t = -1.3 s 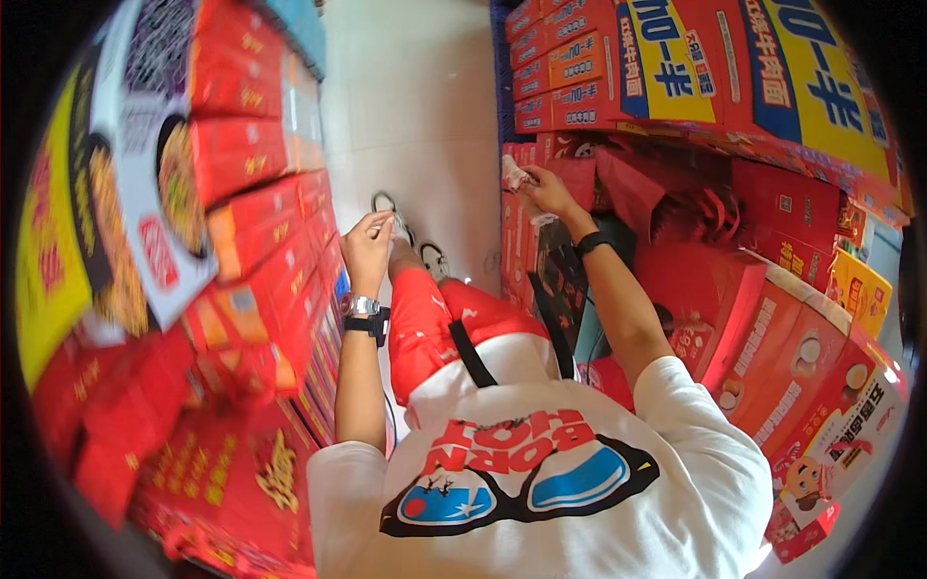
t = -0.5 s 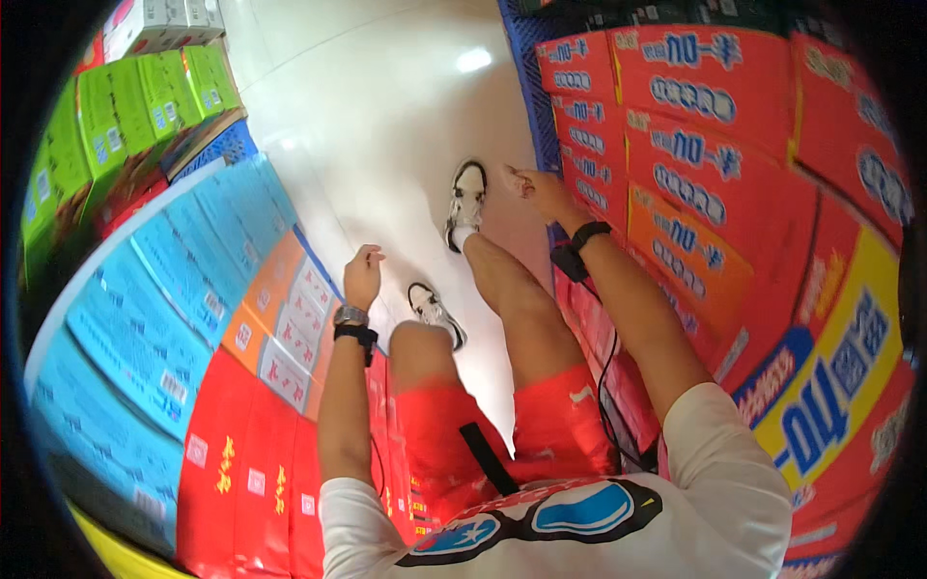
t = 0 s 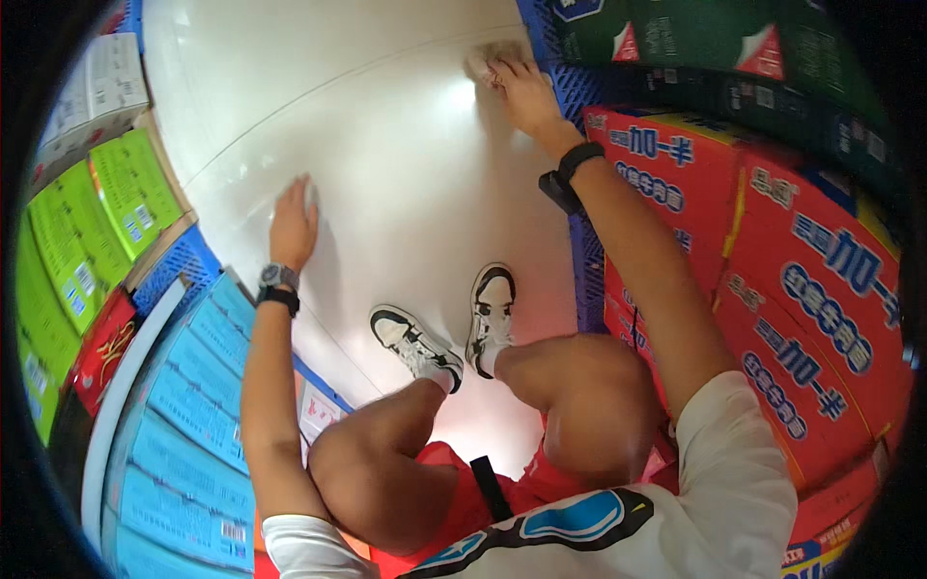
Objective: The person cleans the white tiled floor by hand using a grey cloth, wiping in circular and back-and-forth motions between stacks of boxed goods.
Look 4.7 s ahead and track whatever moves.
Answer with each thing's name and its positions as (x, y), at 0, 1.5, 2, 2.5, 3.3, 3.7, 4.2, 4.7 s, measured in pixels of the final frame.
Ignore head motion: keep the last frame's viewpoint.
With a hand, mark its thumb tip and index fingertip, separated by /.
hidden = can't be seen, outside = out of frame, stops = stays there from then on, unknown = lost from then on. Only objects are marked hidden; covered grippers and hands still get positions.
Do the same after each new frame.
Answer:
grey cloth with red print: (495, 65) hidden (457, 212) (434, 70) (453, 150) (448, 58) (446, 38) (440, 109)
left hand: (316, 200)/(308, 175) (313, 155)/(303, 122) (314, 150)/(304, 118) (306, 158)/(297, 125) (297, 165)/(291, 130) stops
right hand: (504, 86)/(492, 61) outside (457, 203)/(431, 202) (454, 90)/(421, 73) (452, 171)/(425, 146) (460, 89)/(429, 61) (453, 64)/(430, 33) (455, 128)/(427, 104)

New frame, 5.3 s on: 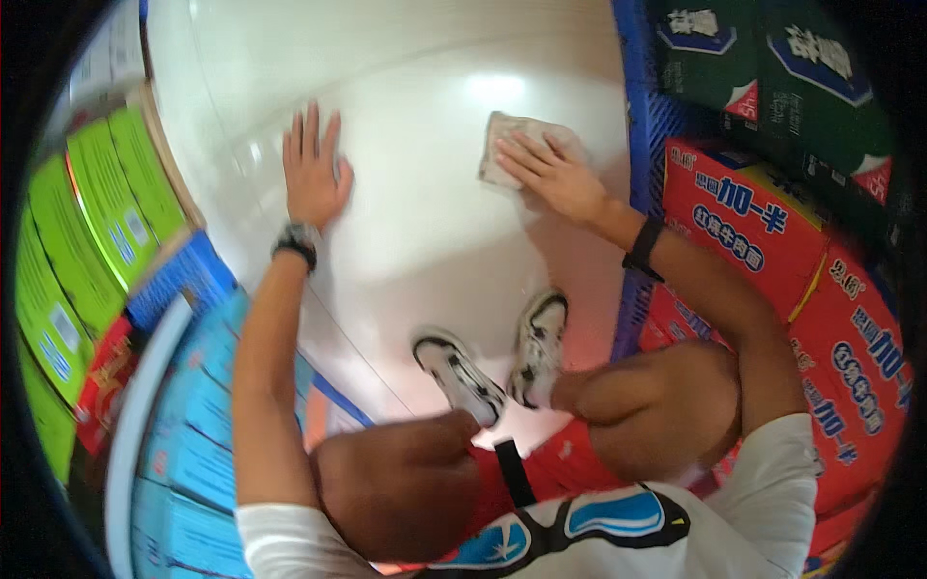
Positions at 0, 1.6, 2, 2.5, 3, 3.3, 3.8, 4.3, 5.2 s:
grey cloth with red print: (527, 152) (425, 135) (352, 205) (348, 132) (245, 178) (268, 216) (270, 180) (330, 166) (460, 149)
left hand: (335, 157)/(334, 112) (431, 139)/(436, 99) (365, 226)/(362, 172) (382, 157)/(366, 104) (280, 174)/(242, 148) (290, 222)/(265, 185) (300, 188)/(272, 154) (295, 52)/(263, 36) (483, 167)/(496, 130)
right hand: (525, 178)/(490, 150) (492, 79)/(490, 33) (489, 84)/(484, 38) (493, 83)/(484, 36) (492, 80)/(482, 35) (494, 80)/(484, 33) (500, 74)/(493, 32) (491, 77)/(481, 28) (501, 76)/(492, 31)

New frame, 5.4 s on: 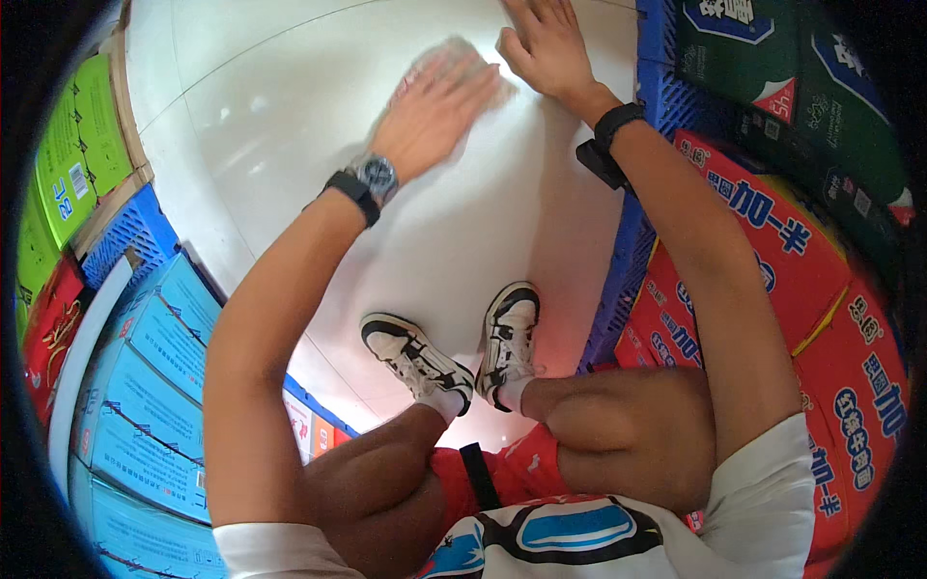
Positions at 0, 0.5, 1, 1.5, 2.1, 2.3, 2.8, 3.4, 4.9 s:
grey cloth with red print: (446, 87) (461, 63) (533, 157) (529, 149) (524, 128) (518, 9) (578, 188) (596, 153) (585, 121)
left hand: (478, 115)/(498, 76) outside (296, 25)/outside (298, 32)/outside (289, 39)/outside (307, 31)/outside (295, 36)/outside stops
right hand: (514, 30)/outside (455, 71)/(464, 21) (525, 184)/(538, 130) (521, 177)/(531, 128) (508, 156)/(525, 107) (512, 29)/outside (554, 207)/(581, 167) (553, 174)/(562, 130) (532, 123)/(545, 72)

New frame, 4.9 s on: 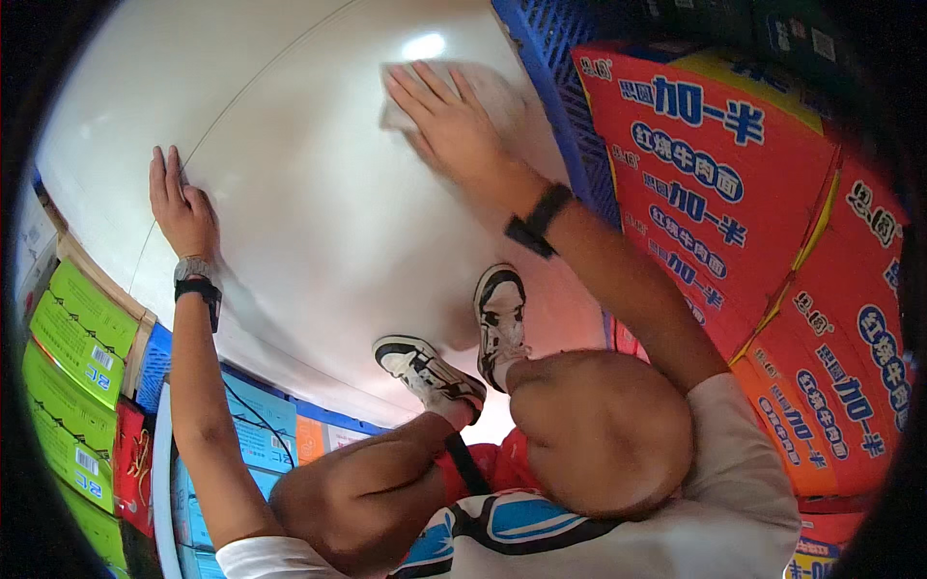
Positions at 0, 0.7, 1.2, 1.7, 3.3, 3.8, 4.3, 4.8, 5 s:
grey cloth with red print: (456, 101) (434, 35) (357, 219) hidden (304, 90) (306, 179) (287, 148) (282, 171) (325, 194)
right hand: (408, 132)/(388, 82) (389, 62)/(370, 26) (341, 270)/(304, 256) outside (284, 47)/(298, 12) (340, 175)/(307, 163) (327, 221)/(311, 208) (303, 220)/(276, 210) (382, 301)/(365, 292)

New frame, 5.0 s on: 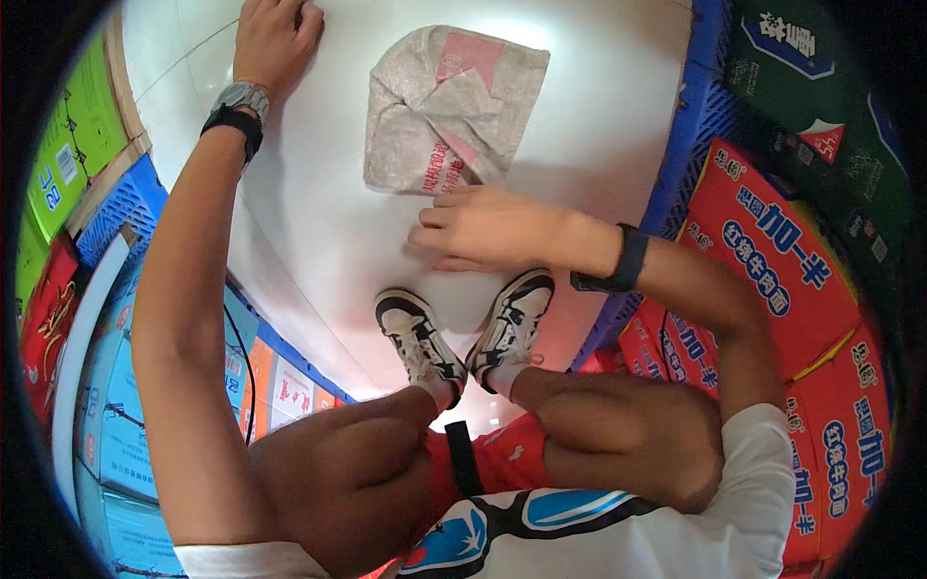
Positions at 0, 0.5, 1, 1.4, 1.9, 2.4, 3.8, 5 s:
grey cloth with red print: (449, 113) (444, 115) (439, 112) (444, 115) (452, 95) (503, 13) (471, 158) (359, 113)
left hand: (298, 7)/outside (297, 7)/outside (298, 8)/outside (296, 9)/outside (298, 7)/outside (292, 7)/outside (255, 45)/(223, 21) (286, 255)/(253, 240)
right hand: (452, 255)/(437, 237) (441, 104)/(440, 74) (446, 64)/(482, 88) (435, 84)/(471, 90) (415, 113)/(407, 79) outside (451, 149)/(463, 95) (312, 130)/(280, 89)

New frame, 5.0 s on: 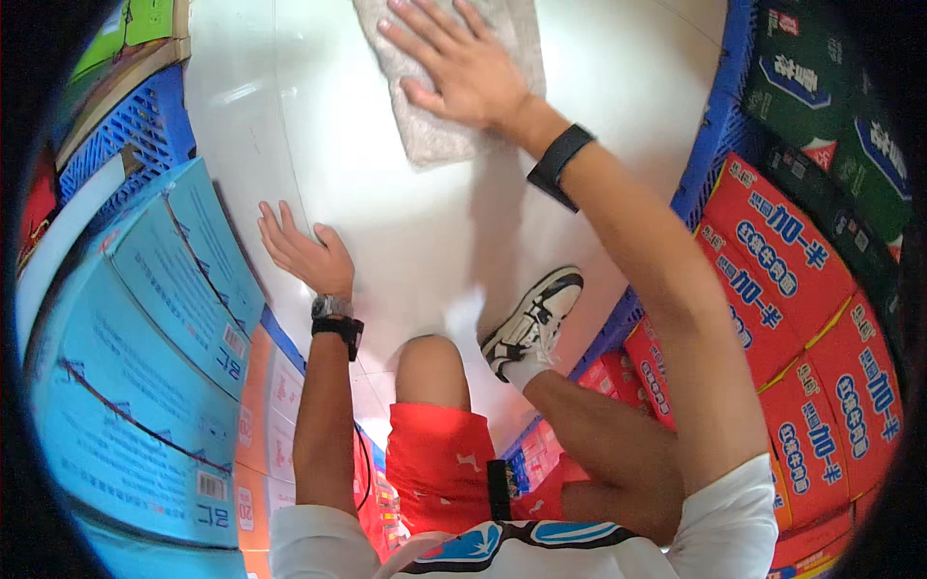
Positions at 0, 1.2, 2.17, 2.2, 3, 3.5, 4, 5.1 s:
grey cloth with red print: (456, 75) (318, 49) (615, 164) (620, 165) (599, 44) (610, 42) (543, 40) (496, 207)
left hand: (316, 224)/(281, 200) (309, 214)/(276, 189) (349, 158)/(323, 121) (363, 136)/(341, 96) (354, 85)/(313, 55) (358, 87)/(317, 53) (347, 87)/(327, 48) (357, 79)/(331, 42)
right hand: (402, 79)/(382, 25) outside (591, 166)/(615, 128) (595, 164)/(619, 127) outside outside outside (644, 77)/(680, 65)

